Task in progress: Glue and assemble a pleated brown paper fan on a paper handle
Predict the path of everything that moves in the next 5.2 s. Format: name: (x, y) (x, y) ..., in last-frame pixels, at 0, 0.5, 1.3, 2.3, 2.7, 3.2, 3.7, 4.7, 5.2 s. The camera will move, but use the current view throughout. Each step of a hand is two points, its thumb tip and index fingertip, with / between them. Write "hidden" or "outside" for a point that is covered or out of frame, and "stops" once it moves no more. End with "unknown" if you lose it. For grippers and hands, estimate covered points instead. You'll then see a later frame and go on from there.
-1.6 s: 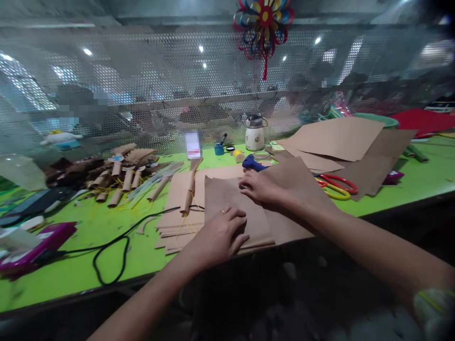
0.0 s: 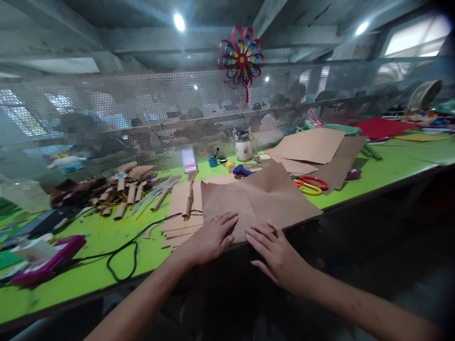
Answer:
red utility knife: hidden hidden (294, 181) (288, 195) (285, 201) (283, 205) (283, 215) (287, 226) (285, 228)
left hand: (233, 238)/(240, 219) (230, 242)/(240, 222) (232, 224)/(239, 222) (233, 222)/(239, 217) (231, 219)/(236, 214) (232, 220)/(237, 215) (233, 220)/(239, 216) (237, 223)/(242, 217) (237, 223)/(242, 217)
right hand: (256, 261)/(244, 239) (272, 247)/(255, 237) (287, 176)/(286, 172) unknown

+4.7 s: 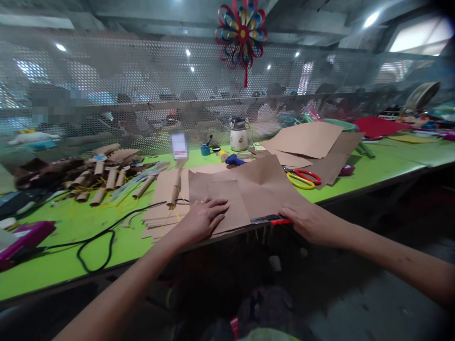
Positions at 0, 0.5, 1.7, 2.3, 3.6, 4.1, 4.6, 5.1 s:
red utility knife: (276, 220) (274, 222) (263, 225) (254, 225) (252, 229) (249, 228) (249, 233) (251, 243)
right hand: (297, 222)/(281, 220) (301, 225)/(286, 222) (286, 229)/(272, 226) (274, 229)/(262, 225) (273, 232)/(258, 224) (269, 231)/(254, 224) (272, 238)/(253, 228) (282, 244)/(262, 233)

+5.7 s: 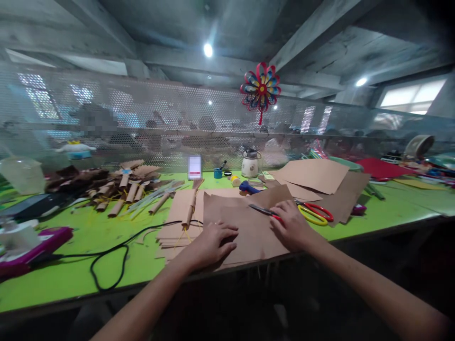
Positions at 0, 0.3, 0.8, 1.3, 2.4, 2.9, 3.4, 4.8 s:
small folded brown paper stack: (242, 235) (240, 236) (241, 237) (237, 219) (246, 241) (247, 282) (245, 280) (256, 284)
red utility knife: (271, 214) (280, 217) stops
left hand: (236, 245)/(242, 237) (231, 240)/(234, 240) (231, 241)/(234, 243) (223, 204)/(214, 186) (221, 257)/(241, 262) (238, 255)/(243, 250) (240, 257)/(247, 251) (256, 295)/(262, 275)
right hand: (272, 219)/(270, 214) (244, 219)/(243, 216) (235, 213)/(236, 211) (245, 192)/(245, 194) (272, 259)/(262, 269) (279, 330)/outside (276, 315)/(271, 331) (267, 263)/(261, 250)

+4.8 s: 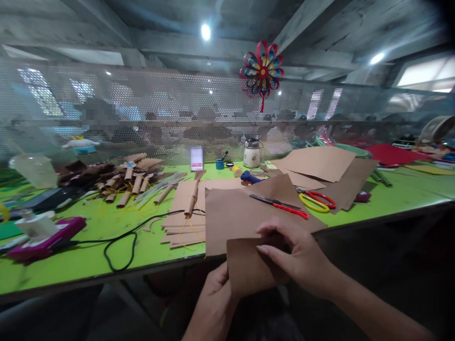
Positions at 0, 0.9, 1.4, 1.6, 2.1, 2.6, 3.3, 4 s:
small folded brown paper stack: (253, 266) (249, 252) (251, 247) (251, 246) (250, 241) (244, 234) (239, 225) (242, 227)
red utility knife: (281, 206) (281, 206) (281, 206) (281, 206) (281, 206) (276, 201) (294, 224) (288, 230)
left hand: (253, 276)/(259, 258) (247, 228)/(237, 242) (249, 226)/(244, 237) (249, 223)/(242, 236) (249, 222)/(242, 235) (251, 218)/(238, 226) (240, 208)/(234, 217) (245, 209)/(236, 218)
right hand: (264, 248)/(258, 236) (250, 232)/(253, 230) (253, 228)/(257, 231) (255, 226)/(256, 227) (263, 232)/(269, 245) (280, 198)/(280, 202) (314, 232)/(302, 220) (308, 233)/(294, 225)

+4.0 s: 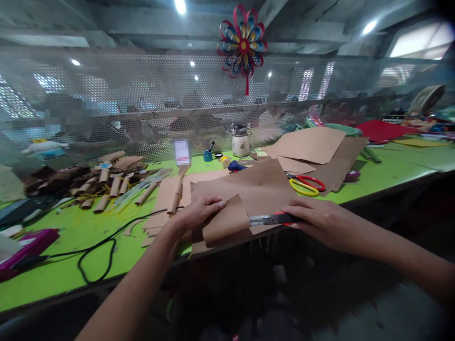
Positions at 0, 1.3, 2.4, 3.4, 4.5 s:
small folded brown paper stack: (227, 223) (236, 220) stops
red utility knife: (276, 219) (275, 224) (273, 224) (274, 223) (268, 226)
left hand: (228, 203)/(220, 214) (238, 208)/(236, 209) (245, 213)/(239, 217) (245, 216)/(251, 212) (246, 216)/(251, 212)
right hand: (294, 223)/(279, 215) (286, 225)/(276, 222) (286, 225)/(278, 223) (287, 226)/(278, 224) (282, 230)/(271, 226)

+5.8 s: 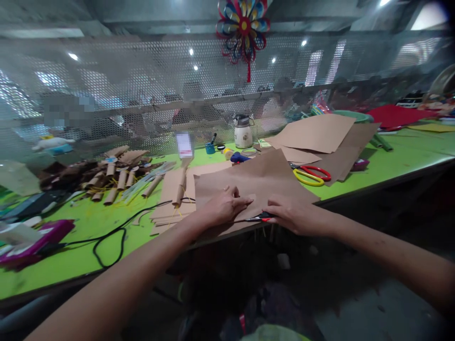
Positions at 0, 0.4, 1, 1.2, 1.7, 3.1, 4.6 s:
small folded brown paper stack: (240, 212) (237, 213) (237, 213) (237, 214) (236, 211) (240, 206) (219, 185)
red utility knife: (264, 218) (263, 219) (257, 219) (254, 222) (251, 229) hidden hidden
large brown paper sheet: (256, 186) (256, 186) (256, 186) (256, 186) (256, 186) (256, 186) (287, 128)
left hand: (248, 205)/(254, 201) (247, 205)/(252, 201) (245, 207)/(252, 201) (245, 206)/(252, 201) (244, 206)/(252, 200) (238, 209)/(234, 205) (215, 178)/(209, 174)
right hand: (272, 220)/(266, 218) (274, 224)/(268, 221) (265, 223)/(260, 222) (263, 225)/(253, 221) (262, 232)/(252, 228) unknown

